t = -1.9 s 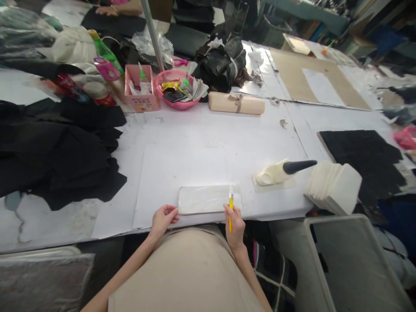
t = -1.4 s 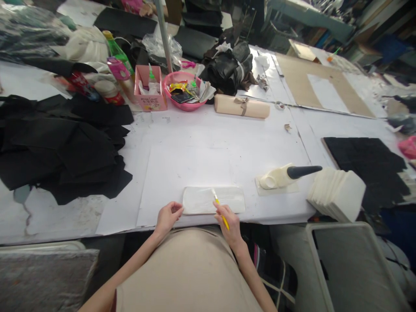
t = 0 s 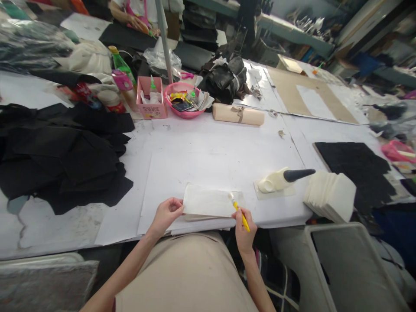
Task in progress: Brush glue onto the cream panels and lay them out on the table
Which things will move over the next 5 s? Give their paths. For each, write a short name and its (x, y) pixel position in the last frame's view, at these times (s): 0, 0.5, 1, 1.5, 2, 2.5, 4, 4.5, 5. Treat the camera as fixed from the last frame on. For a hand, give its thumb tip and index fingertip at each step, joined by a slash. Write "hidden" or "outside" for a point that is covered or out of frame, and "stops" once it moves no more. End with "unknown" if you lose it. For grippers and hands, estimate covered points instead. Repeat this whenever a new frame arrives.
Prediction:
yellow-handled glue brush: (239, 213) (238, 214) (231, 217) (218, 214) (206, 207) (213, 202) (203, 221) (204, 218) (252, 221)
cream rectangular panel: (211, 202) (178, 177) (176, 179) stops
left hand: (186, 207)/(180, 210) (152, 187)/(147, 189) (149, 188)/(146, 188) (149, 190)/(145, 189) (150, 195)/(149, 194) (190, 210)/(185, 212) (191, 213)/(186, 213) stops
right hand: (240, 212)/(237, 210) (238, 214)/(237, 213) (232, 216)/(230, 214) (220, 213)/(216, 215) (207, 205)/(203, 208) (215, 200)/(212, 204) (203, 221)/(201, 226) (207, 216)/(205, 222) (254, 220)/(251, 223)

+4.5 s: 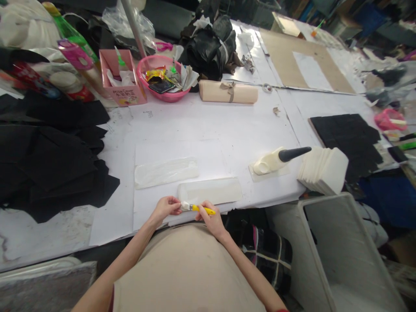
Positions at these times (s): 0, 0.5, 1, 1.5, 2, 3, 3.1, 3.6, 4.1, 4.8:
yellow-handled glue brush: (198, 209) (247, 206) (246, 207) (254, 205) (235, 197) (277, 177) (273, 174) (270, 181) (253, 194) (240, 199)
right hand: (201, 206)/(200, 212) (249, 204)/(246, 207) (248, 207)/(244, 210) (255, 205)/(251, 207) (237, 197)/(234, 200) (277, 175)/(272, 176) (273, 172)/(269, 174) (269, 181)/(267, 181) (257, 192)/(253, 193) (243, 196)/(240, 199)

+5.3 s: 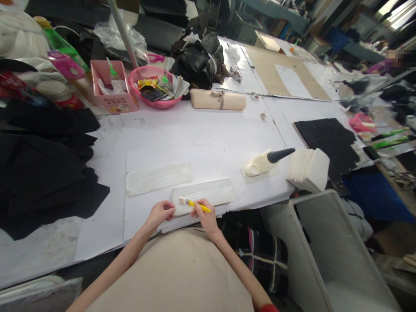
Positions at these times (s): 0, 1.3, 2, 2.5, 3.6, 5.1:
yellow-handled glue brush: (194, 205) (240, 206) (240, 196) (243, 202) (244, 217) (240, 204)
cream rectangular panel: (202, 196) (202, 196) (202, 197) (202, 197) (201, 196) (189, 192)
left hand: (177, 210)/(174, 209) (176, 211)/(171, 207) (175, 213)/(171, 208) (175, 211)/(171, 207) (180, 201)/(184, 187) (161, 200)/(170, 182)
right hand: (196, 204)/(194, 206) (239, 206)/(238, 205) (240, 195)/(239, 195) (238, 204)/(237, 198) (224, 212)/(235, 211) (225, 198)/(234, 198)

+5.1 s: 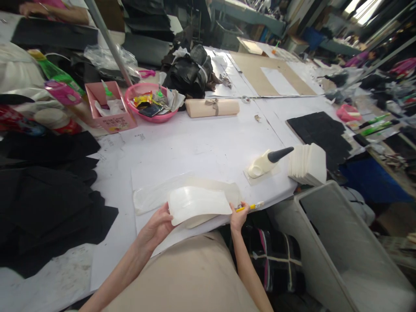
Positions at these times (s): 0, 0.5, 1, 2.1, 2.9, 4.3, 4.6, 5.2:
yellow-handled glue brush: (250, 207) (249, 207) (249, 207) (248, 207) (259, 207) (255, 206) (258, 202) (238, 202)
cream rectangular panel: (198, 202) (154, 150) (163, 166) (160, 170) stops
cream rectangular panel: hidden (211, 192) (212, 192) (211, 191) (201, 196) (215, 207) (217, 207) (213, 204)
left hand: (176, 216)/(181, 196) (141, 165)/(141, 147) (137, 180)/(142, 171) (185, 189)/(181, 195) (187, 218)/(187, 220) (194, 222)/(189, 225) stops
right hand: (234, 204)/(242, 202) (232, 202)/(241, 202) (232, 202)/(241, 202) (232, 203)/(241, 202) (247, 210)/(248, 203) (246, 207)/(247, 206) (249, 204)/(249, 202) (234, 209)/(231, 196)

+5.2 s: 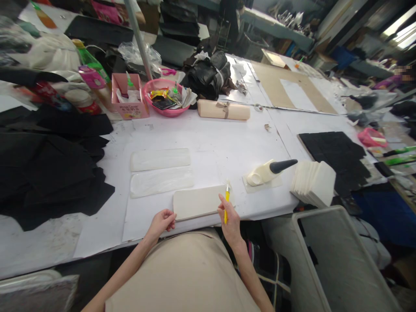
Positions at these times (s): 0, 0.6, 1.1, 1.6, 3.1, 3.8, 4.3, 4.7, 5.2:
yellow-handled glue brush: (227, 203) (192, 200) (210, 200) (238, 200) (268, 192) (195, 220) (210, 217) (245, 217) (206, 211)
right hand: (221, 209)/(221, 196) (195, 197)/(193, 199) (212, 197)/(210, 199) (242, 200)/(240, 199) (272, 190)/(270, 192) (198, 220)/(196, 220) (213, 217)/(210, 217) (245, 217)/(244, 215) (210, 211)/(208, 210)

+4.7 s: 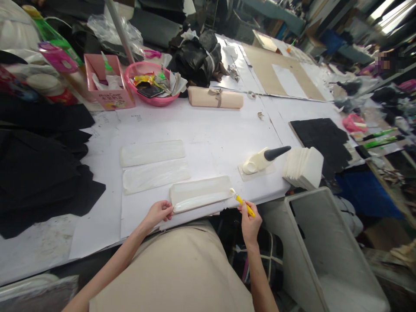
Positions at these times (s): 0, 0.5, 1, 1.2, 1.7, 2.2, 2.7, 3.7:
yellow-handled glue brush: (242, 204) (205, 201) (200, 200) (193, 201) (184, 200) (218, 194) (204, 193) (238, 199)
right hand: (243, 204)/(241, 202) (208, 201)/(206, 200) (204, 202)/(201, 200) (196, 200)/(194, 200) (184, 203)/(181, 203) (222, 195)/(219, 195) (208, 193)/(205, 194) (240, 204)/(237, 201)

